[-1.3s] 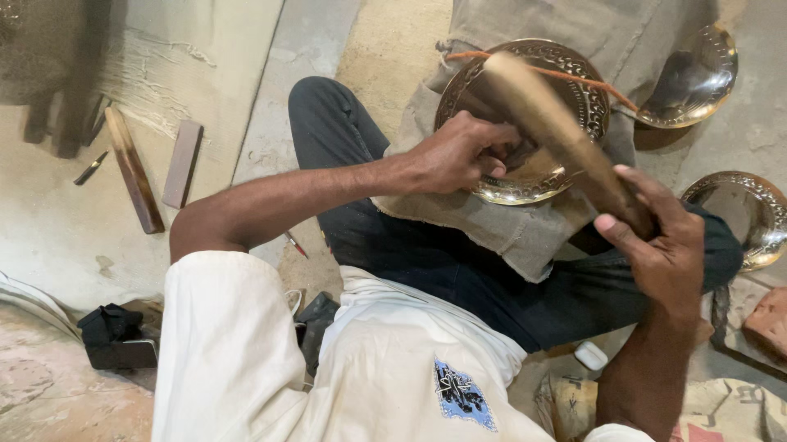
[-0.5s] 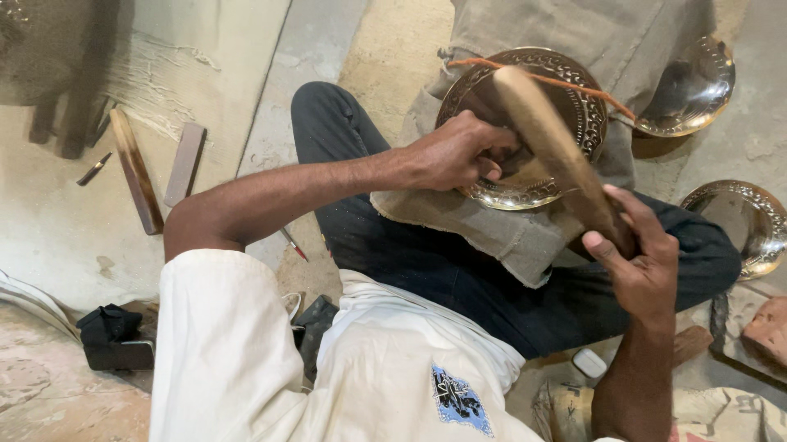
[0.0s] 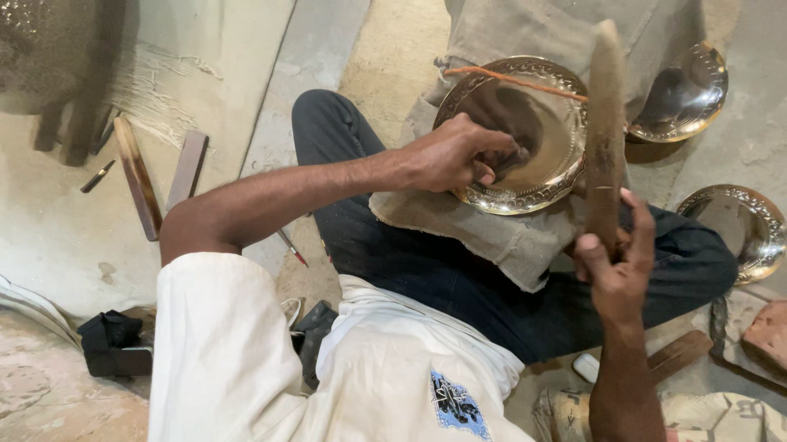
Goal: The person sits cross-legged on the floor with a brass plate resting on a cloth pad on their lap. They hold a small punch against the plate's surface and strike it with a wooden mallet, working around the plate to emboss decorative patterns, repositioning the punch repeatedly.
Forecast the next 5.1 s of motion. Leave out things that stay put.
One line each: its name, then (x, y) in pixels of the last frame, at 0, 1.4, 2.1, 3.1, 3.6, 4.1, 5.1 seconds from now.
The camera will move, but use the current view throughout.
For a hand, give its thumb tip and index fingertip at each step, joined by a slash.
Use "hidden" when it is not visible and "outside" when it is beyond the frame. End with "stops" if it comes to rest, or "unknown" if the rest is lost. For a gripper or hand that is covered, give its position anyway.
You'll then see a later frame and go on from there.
long wooden mallet: (603, 145) (558, 194) (596, 214) (592, 220) (539, 221) (587, 235) (582, 230)
left hand: (492, 174)/(514, 153) (486, 173)/(513, 152) (486, 168)/(518, 151) (484, 159)/(508, 151) (483, 159)/(502, 150) (480, 152)/(499, 146) (477, 147)/(507, 140)
right hand: (596, 237)/(633, 197) (547, 263)/(582, 229) (545, 286)/(592, 252) (548, 293)/(587, 261) (516, 292)/(543, 260) (535, 295)/(554, 277) (533, 287)/(548, 273)

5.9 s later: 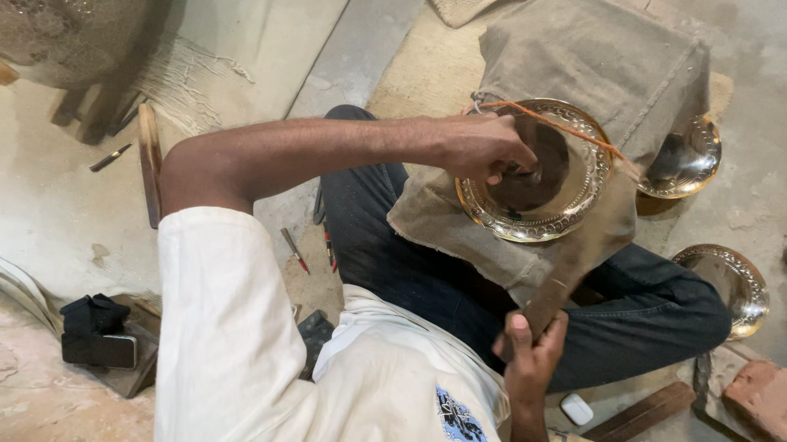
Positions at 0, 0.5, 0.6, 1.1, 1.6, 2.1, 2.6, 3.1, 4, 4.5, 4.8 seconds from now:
long wooden mallet: (572, 264) (542, 253) (577, 238) (691, 113) (672, 190) (635, 195) (573, 212) (632, 206) (594, 237) (564, 238) (621, 240)
small metal punch: (532, 176) (534, 172) (534, 171) (512, 131) (546, 192) (547, 197) (545, 197) stops
left hand: (499, 180)/(536, 172) (498, 175)/(525, 173) (507, 171)/(530, 171) (499, 152)/(530, 134) (515, 210)/(538, 191) (517, 214)/(541, 195) (512, 211)/(529, 197) (512, 208)/(536, 190) (506, 207)/(536, 191) (510, 206)/(532, 196) (508, 202)/(529, 194)
right hand: (525, 315)/(536, 308) (516, 315)/(522, 309) (541, 305)/(560, 301) (609, 200)/(663, 188) (606, 279)/(652, 253) (600, 277)/(646, 242) (581, 284)/(618, 249) (589, 291)/(628, 263) (562, 304)/(608, 280) (540, 307)/(584, 281) (550, 309)/(599, 284)

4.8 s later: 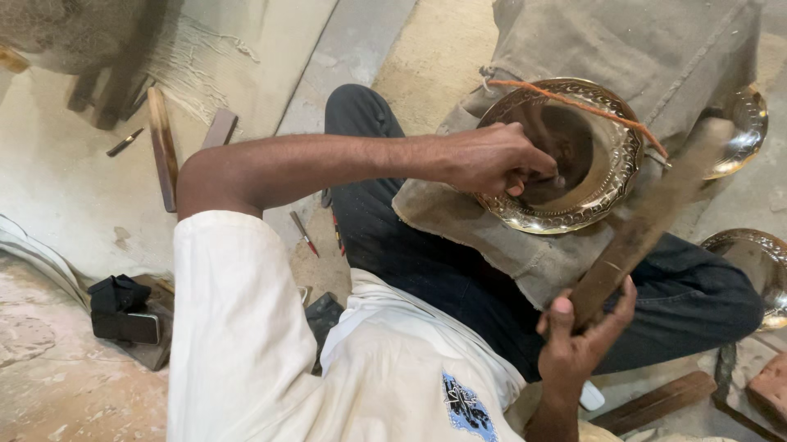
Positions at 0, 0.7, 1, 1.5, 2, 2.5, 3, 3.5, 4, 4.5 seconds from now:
long wooden mallet: (642, 227) (578, 230) (604, 240) (588, 254) (598, 265) (552, 248) (588, 275) (541, 247) (581, 275) (540, 256)
left hand: (520, 185)/(543, 177) (525, 185)/(535, 174) (520, 181)/(544, 172) (518, 181)/(533, 172) (515, 176)/(534, 170) (511, 171)/(536, 166) (513, 170)/(539, 161) (511, 171)/(540, 165) (510, 162)/(540, 160) (511, 156)/(542, 161)
right hand: (561, 299)/(615, 273) (547, 304)/(595, 276) (541, 306)/(585, 278) (540, 311)/(585, 286) (532, 313)/(557, 297) (526, 318)/(546, 302) (518, 320)/(533, 307) (512, 318)/(526, 302) (507, 318)/(520, 306) (507, 315)/(516, 304)

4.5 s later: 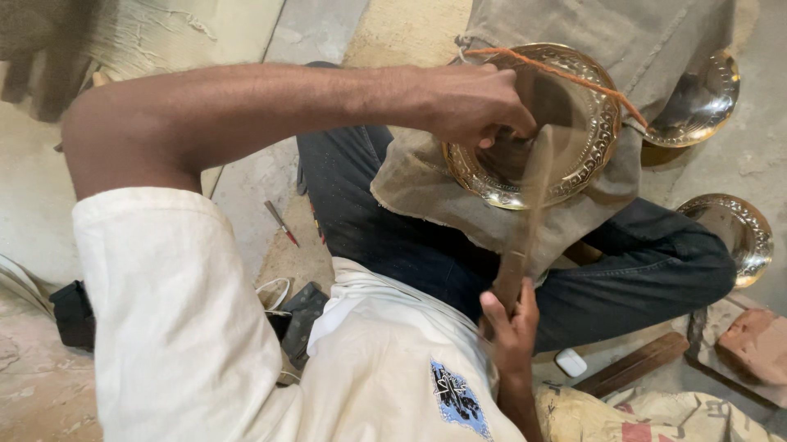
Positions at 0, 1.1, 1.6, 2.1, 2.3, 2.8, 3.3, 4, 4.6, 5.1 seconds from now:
long wooden mallet: (523, 233) (576, 261) (529, 230) (571, 259) (578, 258) (675, 170) (711, 25) (707, 119) (611, 144) (553, 197)
small metal punch: (526, 142) (529, 139) (527, 136) (528, 137) (530, 134) (531, 61) (491, 73) (510, 134) (518, 155) (519, 163)
left hand: (490, 132)/(521, 135) (489, 131)/(526, 133) (502, 126)/(530, 127) (490, 128)/(527, 127) (490, 127)/(528, 124) (512, 74)/(537, 64) (476, 102)/(504, 60) (493, 161)/(520, 119) (495, 168)/(527, 148) (492, 170)/(515, 156)
right hand: (492, 294)/(500, 282) (490, 294)/(501, 283) (481, 296)/(489, 284) (488, 298)/(497, 285) (491, 296)/(500, 285) (539, 240)/(597, 241) (624, 145)/(681, 139) (638, 166)/(703, 140) (584, 220)/(617, 205) (544, 273)/(559, 259)

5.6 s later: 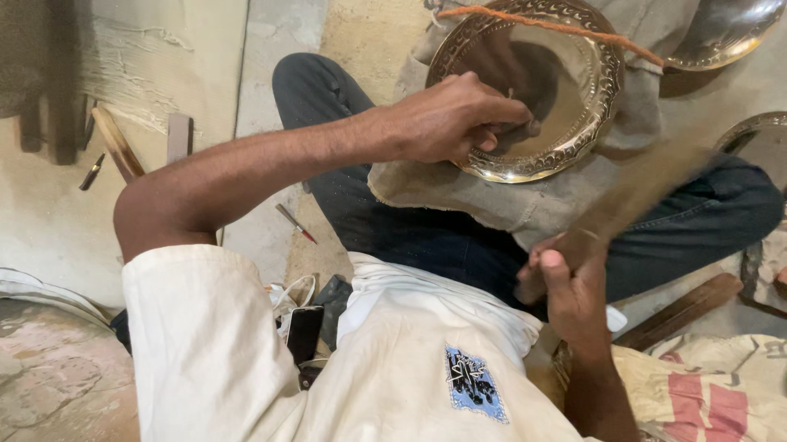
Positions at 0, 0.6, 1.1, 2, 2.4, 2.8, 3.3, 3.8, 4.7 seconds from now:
long wooden mallet: (621, 203) (546, 192) (607, 202) (569, 192) (560, 199) (560, 198) (538, 206) (580, 222) (523, 200)
small metal punch: (528, 128) (522, 122) (528, 125) (523, 119) (523, 118) (521, 117) (520, 116) (515, 113) (505, 106)
left hand: (493, 140)/(524, 119) (490, 132)/(522, 113) (489, 127)/(521, 116) (485, 124)/(512, 111) (487, 128)/(524, 108) (484, 125)/(502, 112) (481, 122)/(499, 109) (476, 118)/(499, 107) (475, 108)/(502, 101)
right hand: (552, 252)/(560, 236) (542, 252)/(547, 242) (537, 247)/(543, 233) (525, 258)/(530, 242) (520, 257)/(524, 242) (518, 257)/(522, 239) (518, 263)/(523, 246) (520, 263)/(522, 250) (505, 261)/(512, 247)

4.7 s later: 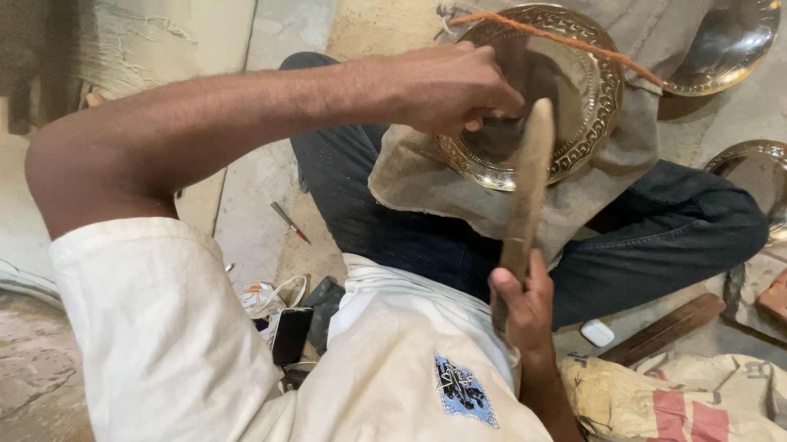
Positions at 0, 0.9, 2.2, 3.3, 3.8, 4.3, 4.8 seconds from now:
long wooden mallet: (525, 209) (549, 229) (483, 259) stops
small metal punch: (508, 118) (506, 118) hidden (362, 14) (360, 16) (364, 9) (371, 11)
embossed brass plate: (528, 96) (528, 96) (528, 96) outside (784, 175) stops
embossed brass plate: (718, 37) (718, 37) (718, 37) (718, 37) (718, 37) (730, 39) outside
right hand: (500, 270)/(506, 257) (492, 276)/(492, 263) (582, 244)/(589, 249) outside outside (720, 58)/(737, 44) (697, 228)/(721, 199)

